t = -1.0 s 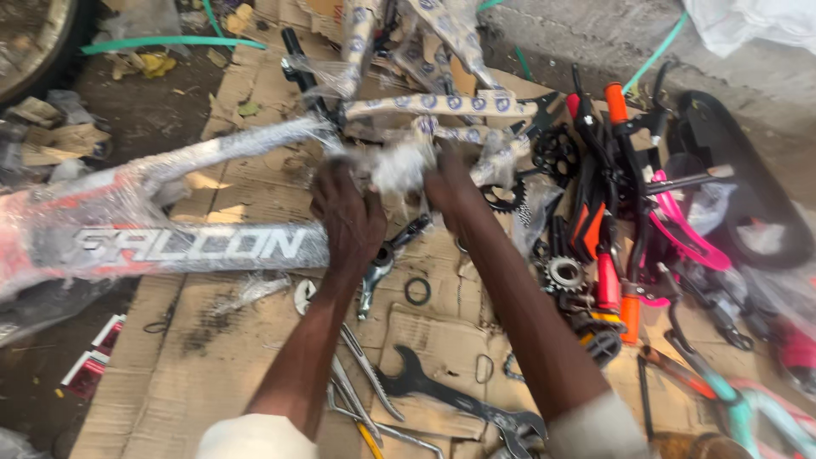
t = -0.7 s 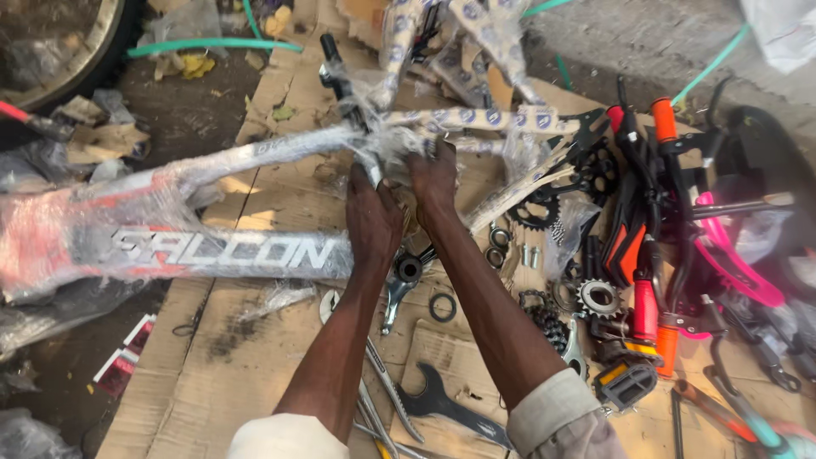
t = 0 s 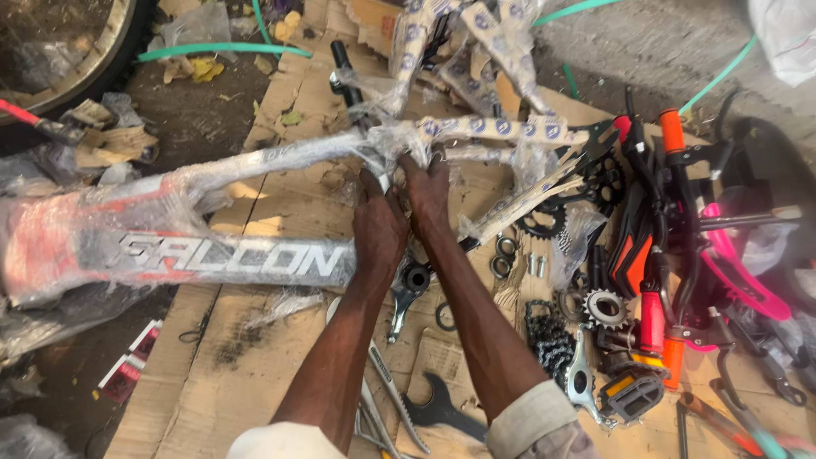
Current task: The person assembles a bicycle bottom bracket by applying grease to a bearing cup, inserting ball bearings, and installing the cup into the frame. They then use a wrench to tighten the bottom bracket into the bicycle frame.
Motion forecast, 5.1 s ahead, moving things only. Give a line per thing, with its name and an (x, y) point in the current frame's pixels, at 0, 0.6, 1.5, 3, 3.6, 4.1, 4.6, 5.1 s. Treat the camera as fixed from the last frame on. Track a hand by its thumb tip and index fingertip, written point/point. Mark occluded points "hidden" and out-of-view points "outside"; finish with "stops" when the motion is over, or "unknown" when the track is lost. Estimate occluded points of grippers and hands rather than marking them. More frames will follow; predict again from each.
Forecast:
crumpled clear plastic wrap: (400, 144) (429, 190) (426, 59) (443, 147) (350, 229) hidden hidden hidden
left hand: (382, 179)/(372, 176) (390, 197)/(366, 176) (392, 194)/(368, 180) (382, 192)/(372, 175) (384, 225)/(370, 213) (48, 350)/(9, 354) (96, 368)/(72, 357) (220, 204)/(226, 184)
right hand: (403, 162)/(440, 148) (436, 225)/(437, 231) (422, 104)/(424, 103) (456, 163)/(459, 138) (362, 288)/(358, 242) (365, 380)/(348, 358) (436, 299)/(435, 279) (403, 266)/(437, 266)

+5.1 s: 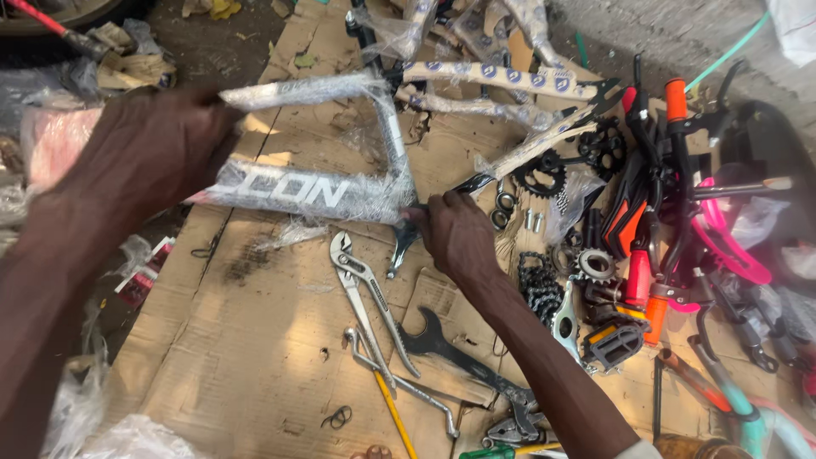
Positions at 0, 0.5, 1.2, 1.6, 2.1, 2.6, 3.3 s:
black bottom bracket cup: hidden hidden hidden hidden (433, 203) (364, 259) (351, 240)
left hand: (233, 134)/(239, 117) (121, 259)/(74, 288) (143, 223)/(59, 292) (197, 248)/(104, 269) (189, 196)/(130, 194) (352, 226)/(374, 234) (347, 224)/(358, 231)
right hand: (405, 219)/(437, 222) (430, 225)/(413, 214) (425, 225)/(420, 214) (429, 229)/(398, 224) (427, 223)/(427, 195) (512, 294)/(553, 267) (697, 446)/outside

